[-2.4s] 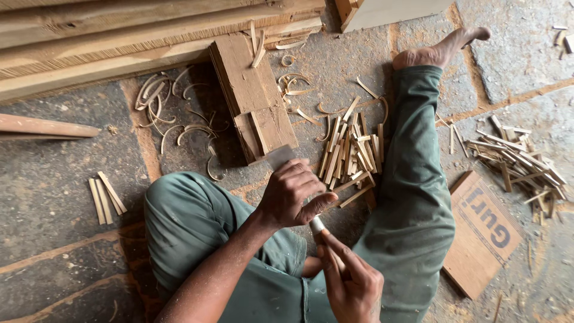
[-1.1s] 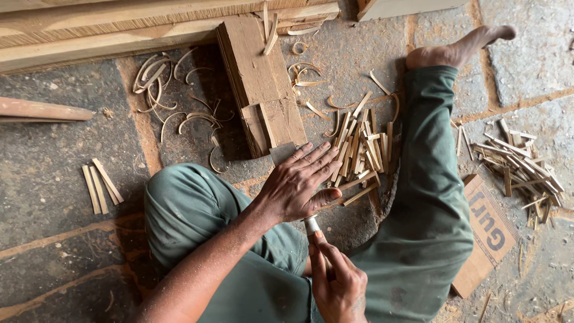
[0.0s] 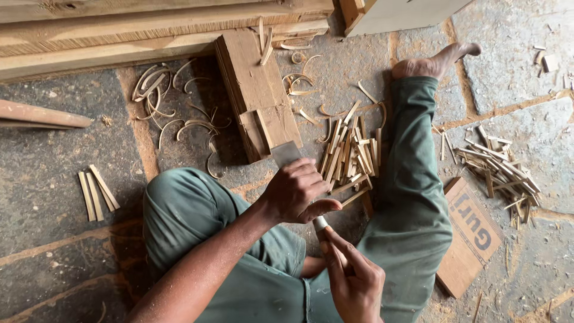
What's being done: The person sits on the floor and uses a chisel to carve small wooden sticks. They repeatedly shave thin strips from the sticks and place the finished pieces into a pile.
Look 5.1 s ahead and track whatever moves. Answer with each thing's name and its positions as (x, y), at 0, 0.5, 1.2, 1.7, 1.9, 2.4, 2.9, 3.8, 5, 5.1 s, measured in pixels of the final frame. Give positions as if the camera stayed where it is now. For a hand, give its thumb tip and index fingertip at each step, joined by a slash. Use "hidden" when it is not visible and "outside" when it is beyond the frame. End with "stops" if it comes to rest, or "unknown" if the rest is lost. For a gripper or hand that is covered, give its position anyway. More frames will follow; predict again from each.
wide chisel with wooden handle: (311, 205) (308, 207) (294, 187) (292, 164) (312, 182) (317, 179) (307, 190) (314, 188) (306, 190) (305, 191)
small wooden stick: (265, 131) (265, 131) (265, 131) (265, 131) (265, 131) (265, 131) (278, 125) (298, 135) (245, 136) (248, 136)
left hand: (337, 210)/(324, 188) (337, 207)/(315, 200) (321, 182)/(327, 148) (311, 157)/(318, 121) (328, 184)/(332, 152) (273, 130)/(267, 119) (271, 110)/(264, 110) (288, 120)/(281, 122) (243, 125)/(237, 128) (245, 124)/(240, 129)
right hand: (328, 246)/(332, 226) (324, 248)/(326, 229) (306, 226)/(306, 215) (306, 201)/(309, 187) (323, 217)/(324, 202) (325, 218)/(327, 204) (311, 226)/(314, 214) (319, 218)/(320, 209) (310, 222)/(311, 211) (310, 222)/(311, 211)

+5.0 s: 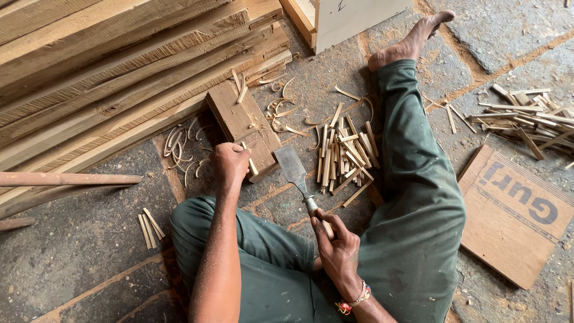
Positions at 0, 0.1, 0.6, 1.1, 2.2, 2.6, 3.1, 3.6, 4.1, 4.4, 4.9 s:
wide chisel with wooden handle: (305, 194) (305, 194) (305, 194) (306, 195) (295, 209) (290, 209) (291, 210) (289, 204) (275, 174) stops
curled wood shaving: hidden hidden hidden hidden hidden hidden hidden hidden (249, 140) (218, 132) (165, 119)
left hand: (248, 151)/(245, 154) (249, 149)/(247, 155) (251, 149)/(249, 152) (253, 150)/(248, 149) (312, 195)/(303, 204) (307, 191)/(298, 202) (310, 192)/(314, 176) (306, 188)/(313, 159) (293, 155)/(297, 124) (269, 140)/(258, 127) (185, 132)/(137, 142)
right hand: (314, 222)/(315, 212) (314, 223)/(316, 212) (314, 223)/(317, 212) (316, 224)/(319, 213) (312, 244)/(314, 226) (308, 243)/(310, 224) (308, 247)/(307, 234) (299, 235)/(299, 226) (281, 201)/(284, 197) (282, 201)/(285, 196) (287, 201)/(288, 195)

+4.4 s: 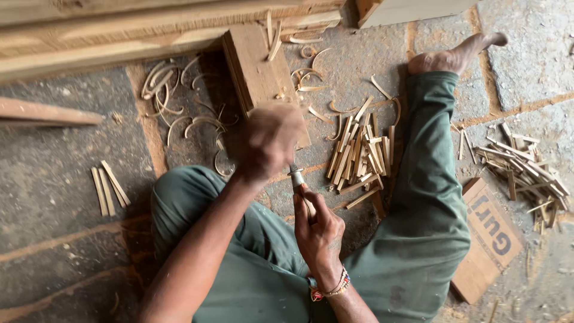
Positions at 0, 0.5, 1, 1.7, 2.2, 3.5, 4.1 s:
wide chisel with wooden handle: (293, 168) (294, 164) (317, 205) (315, 210) (311, 206) (314, 176) (312, 176)
curled wood shaving: (233, 92) (164, 50) (158, 87) stops
left hand: (302, 124)/(293, 104) (191, 80)/(121, 76) (347, 219)/(331, 198) (350, 222)/(326, 207) (347, 220)/(354, 168) (278, 126)/(267, 130) (269, 125)/(265, 133)
right hand: (299, 198)/(302, 192) (302, 197)/(303, 190) (330, 248)/(332, 230) (327, 252)/(329, 235) (320, 242)/(323, 236) (322, 210)/(326, 198) (319, 208)/(323, 197)

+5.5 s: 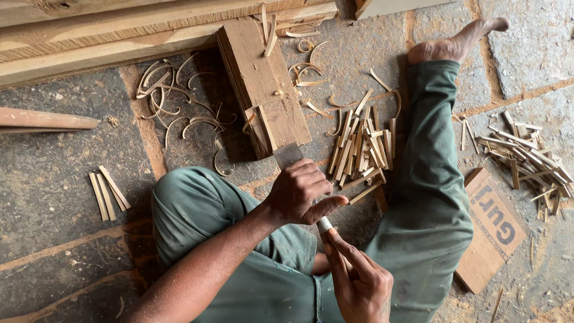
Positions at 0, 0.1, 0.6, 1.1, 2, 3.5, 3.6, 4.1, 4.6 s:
wide chisel with wooden handle: (314, 205) (314, 205) (311, 207) (307, 194) (291, 155) (306, 158) stops
small wooden stick: (267, 128) (267, 128) (267, 128) (267, 128) hidden (282, 114) (284, 121) (269, 115) (260, 122)
left hand: (344, 205)/(327, 195) (344, 204)/(328, 195) (342, 201)/(344, 167) (335, 187)/(337, 149) (317, 138)/(322, 104) (283, 125)/(277, 121) (286, 129)/(280, 122) (269, 120)/(267, 117) (261, 118)/(256, 118)
right hand: (329, 249)/(332, 229) (329, 249)/(331, 231) (323, 251)/(324, 236) (319, 233)/(319, 217) (299, 194)/(299, 189) (312, 187)/(314, 178) stops

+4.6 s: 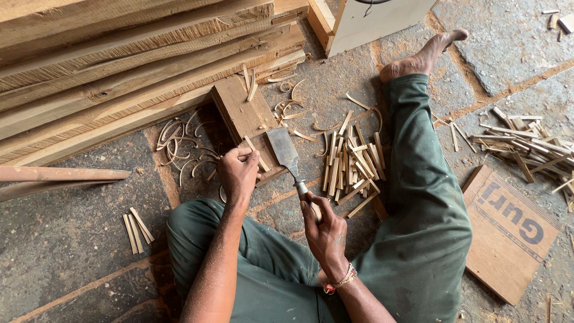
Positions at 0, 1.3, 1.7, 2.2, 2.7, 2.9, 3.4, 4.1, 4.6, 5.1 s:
wide chisel with wooden handle: (297, 179) (298, 179) (308, 188) (310, 216) (310, 216) (308, 217) (297, 203) (284, 177) (302, 180) (299, 182)
left hand: (256, 151)/(253, 152) (262, 150)/(259, 154) (282, 161)/(284, 158) (332, 205)/(321, 199) (330, 200)/(324, 201) (331, 204)/(330, 179) (319, 190)/(320, 151) (305, 156)/(306, 123) (255, 156)/(251, 158) (259, 157)/(258, 161)
right hand: (305, 205)/(307, 197) (306, 206)/(309, 197) (324, 222)/(324, 208) (333, 255)/(334, 234) (328, 253)/(329, 236) (328, 258)/(328, 244) (310, 237)/(311, 228) (294, 206)/(293, 202) (314, 208)/(316, 200) (309, 209)/(312, 200)

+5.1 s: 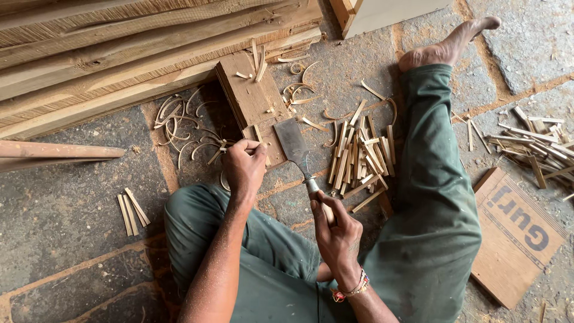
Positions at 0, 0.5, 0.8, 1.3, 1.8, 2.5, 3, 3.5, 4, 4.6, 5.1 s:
wide chisel with wooden handle: (306, 174) (315, 198) (307, 213) (303, 213) (289, 171) (311, 211) (304, 197) (301, 171) (317, 184) (312, 181) (312, 180)
small wooden stick: (261, 142) (262, 143) (262, 143) (262, 143) (262, 143) (262, 143) (262, 143) (263, 138) (263, 134) (276, 151) (277, 160)
left hand: (265, 143)/(262, 148) (317, 178)/(315, 173) (327, 193)/(317, 195) (332, 195)/(334, 164) (312, 152)/(317, 123) (340, 210)/(323, 200) (336, 186)/(340, 153) (313, 153)/(308, 120) (269, 139)/(263, 143) (277, 161)/(272, 155) (281, 162)/(277, 155)
right hand: (315, 203)/(318, 193) (331, 240)/(334, 222) (322, 255)/(324, 238) (315, 257)/(314, 244) (300, 211)/(298, 203) (329, 254)/(329, 237) (315, 233)/(314, 223) (314, 203)/(316, 190) (325, 214)/(329, 202) (318, 212)/(321, 202) (318, 213)/(320, 203)

